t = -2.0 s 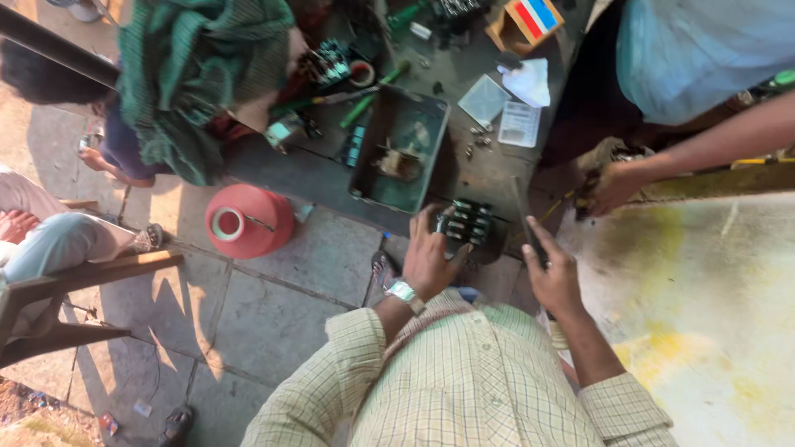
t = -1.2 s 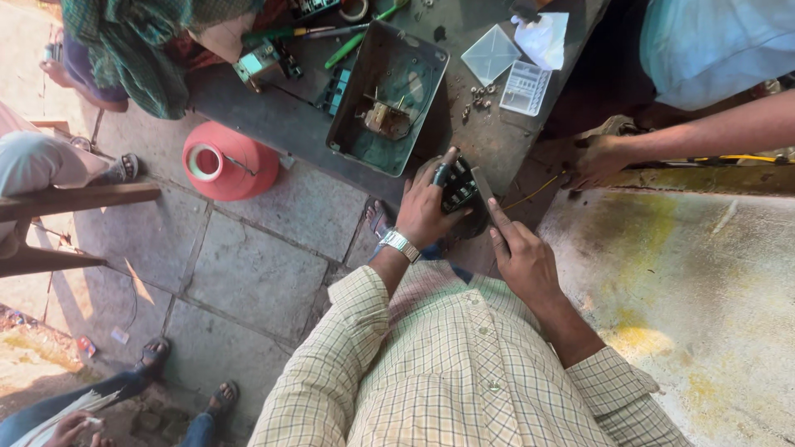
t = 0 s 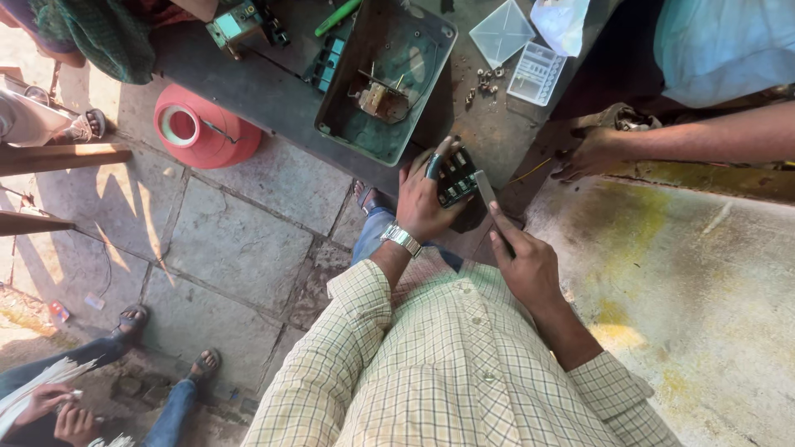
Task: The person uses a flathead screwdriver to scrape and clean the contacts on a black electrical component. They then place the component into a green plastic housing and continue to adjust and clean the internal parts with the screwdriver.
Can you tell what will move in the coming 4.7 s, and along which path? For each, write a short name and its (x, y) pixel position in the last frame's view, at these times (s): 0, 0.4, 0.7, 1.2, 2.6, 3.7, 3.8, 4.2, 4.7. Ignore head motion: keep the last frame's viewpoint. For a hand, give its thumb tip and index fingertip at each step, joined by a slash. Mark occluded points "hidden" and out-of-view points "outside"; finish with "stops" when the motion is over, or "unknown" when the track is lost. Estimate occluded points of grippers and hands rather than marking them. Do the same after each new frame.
flat metal scraping tool with cream-ended handle: (503, 231) (497, 223) (484, 189) (490, 214) (486, 213) (489, 208) (492, 213) (488, 210) (500, 225)
left hand: (471, 200)/(452, 132) (477, 195)/(460, 147) (475, 190)/(461, 146) (473, 196)/(460, 150) (471, 201)/(451, 138) stops
right hand: (490, 237)/(492, 203) (484, 219)/(488, 185) (482, 199)/(477, 168) (479, 211)/(477, 183) (477, 213)/(475, 185) (480, 212)/(478, 183) (481, 213)/(478, 184) (479, 213)/(476, 185) (485, 219)/(484, 192)

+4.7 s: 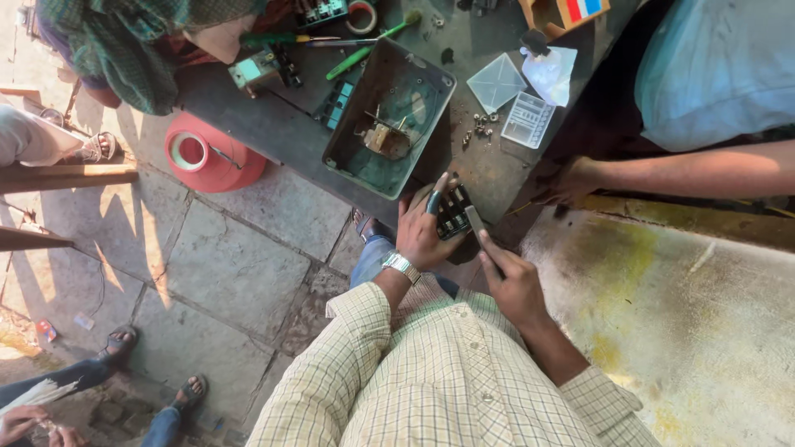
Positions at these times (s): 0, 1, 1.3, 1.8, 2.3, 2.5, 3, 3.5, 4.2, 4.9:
flat metal scraping tool with cream-ended handle: (493, 258) (493, 254) (496, 257) (495, 257) (494, 254) (494, 257) (495, 250) (492, 248) (494, 246) (482, 241)
left hand: (465, 236)/(446, 170) (471, 232)/(456, 181) stops
right hand: (479, 253)/(478, 226) (483, 249)/(487, 218) (485, 246)/(493, 254) (482, 246)/(491, 253) (482, 243)/(492, 248) (482, 245)/(491, 250) (485, 242)/(494, 246) (484, 240)/(492, 243) (484, 233)/(486, 248) (475, 226)/(476, 250)

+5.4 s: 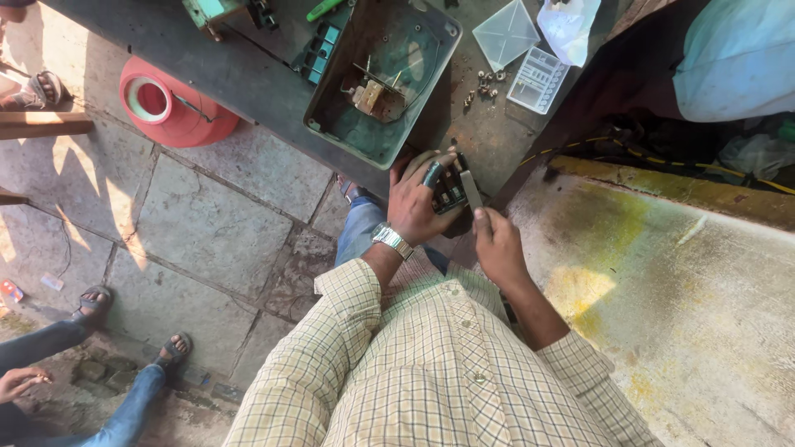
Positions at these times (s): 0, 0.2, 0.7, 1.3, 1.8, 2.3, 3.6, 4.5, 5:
flat metal scraping tool with cream-ended handle: (483, 225) (482, 222) (479, 217) (476, 218) (482, 227) (480, 215) (504, 234) (484, 224) (480, 215)
right hand: (476, 205)/(475, 230) (476, 207)/(476, 230) (474, 202)/(473, 227) (470, 207)/(469, 232) (473, 203)/(471, 227) (474, 196)/(471, 223) (496, 213)/(497, 240) (477, 205)/(477, 234) (476, 203)/(473, 230)

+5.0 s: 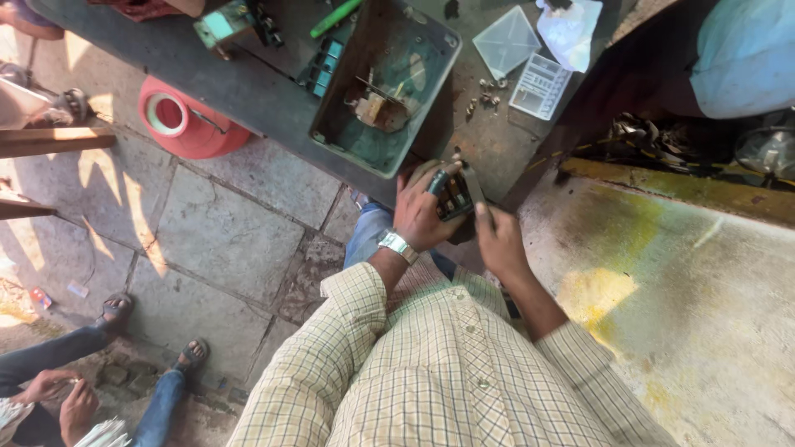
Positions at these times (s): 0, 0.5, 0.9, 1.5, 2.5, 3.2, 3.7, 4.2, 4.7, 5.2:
black electrical contact block: (455, 194) (453, 190) (485, 242) (533, 394) (220, 101) (207, 65) (258, 24) (357, 94) (385, 109) (334, 43)
flat metal scraping tool with cream-ended handle: (484, 222) (494, 239) (569, 280) (547, 263) (488, 57) outside outside stops
left hand: (463, 213)/(457, 164) (462, 215)/(457, 165) (497, 263)/(497, 207) (536, 391)/(549, 363) (246, 129)/(210, 40) (218, 87)/(199, 13) outside (326, 52)/(386, 61) (332, 54)/(381, 50) (300, 47)/(368, 22)
right hand: (482, 209)/(480, 236) (485, 215)/(483, 228) (579, 228)/(564, 254) (554, 216)/(539, 233) (475, 72)/(497, 28) outside (361, 84)/(384, 40) (362, 123)/(395, 81) (398, 139)/(414, 70) (435, 99)/(470, 41)

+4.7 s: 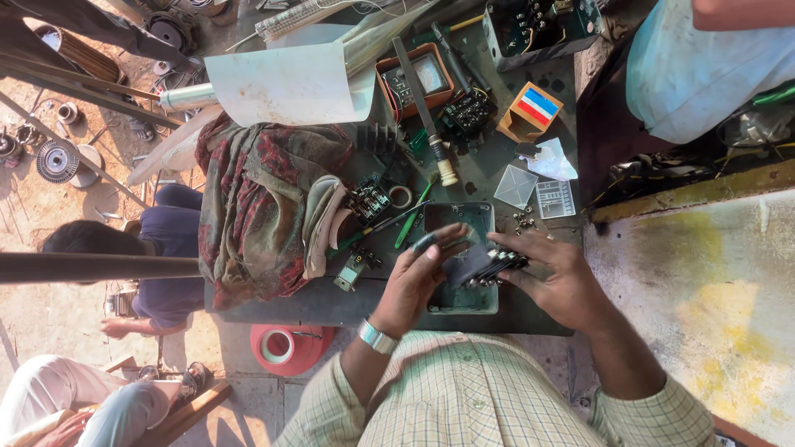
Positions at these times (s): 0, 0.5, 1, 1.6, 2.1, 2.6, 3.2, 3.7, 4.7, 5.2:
black electrical contact block: (482, 264) (425, 243) (412, 266) (456, 254) (469, 249) (469, 250) (461, 239) (404, 230) (415, 255) (387, 305)
dark green open housing box: (461, 257) (461, 257) (471, 258) (489, 272) (489, 276) (483, 273) (490, 271) (483, 268) stops
left hand: (434, 251)/(454, 230) (413, 258)/(434, 219) (399, 279)/(416, 230) (453, 253)/(445, 230) (463, 265)/(448, 250) (458, 263)/(451, 257) (456, 257)/(445, 232) (399, 249)/(383, 223) (411, 273)/(395, 248) (385, 327)/(361, 305)
right hand: (501, 279)/(490, 234) (503, 239)/(505, 195) (504, 265)/(503, 234) (509, 259)/(508, 238) (492, 251)/(483, 222) (500, 258)/(493, 246) (503, 244)/(493, 243) (451, 252)/(442, 241) (461, 237)/(464, 230) (572, 268)/(573, 264)

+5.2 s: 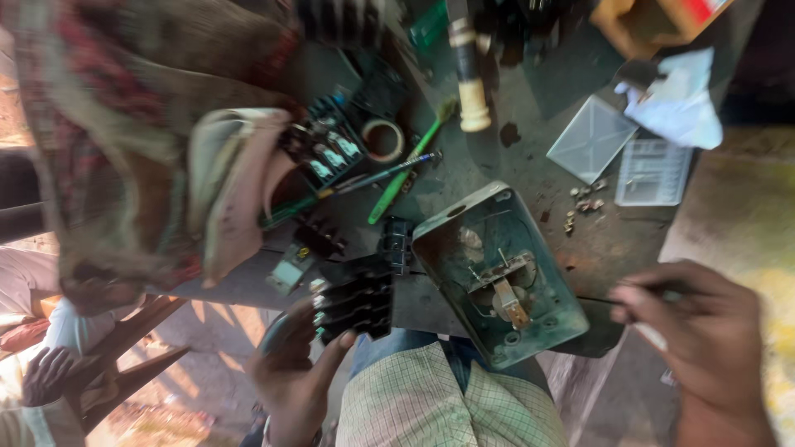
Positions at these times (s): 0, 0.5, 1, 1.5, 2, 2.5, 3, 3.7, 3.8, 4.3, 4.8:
black electrical contact block: (355, 302) (405, 304) (483, 250) (472, 241) (473, 234) (475, 225) (488, 226) (500, 218) (503, 220) (510, 222) (495, 228)
left hand: (349, 335)/(319, 299) (395, 332)/(379, 291) (468, 269)/(477, 228) (450, 264)/(444, 252) (462, 256)/(452, 243) (462, 244)/(449, 236) (473, 241)/(465, 233) (473, 240)/(477, 227) (475, 241)/(479, 227) (481, 250)/(486, 233) (456, 253)/(468, 237)
right hand: (630, 293)/(632, 285) (639, 295)/(646, 289) (595, 272)/(598, 261) (580, 255)/(586, 245) (572, 245)/(570, 232) (524, 272)/(508, 257) (537, 255)/(514, 238) (547, 259)/(521, 247) (543, 255)/(518, 243) (545, 253)/(519, 241) (546, 263)/(522, 245)

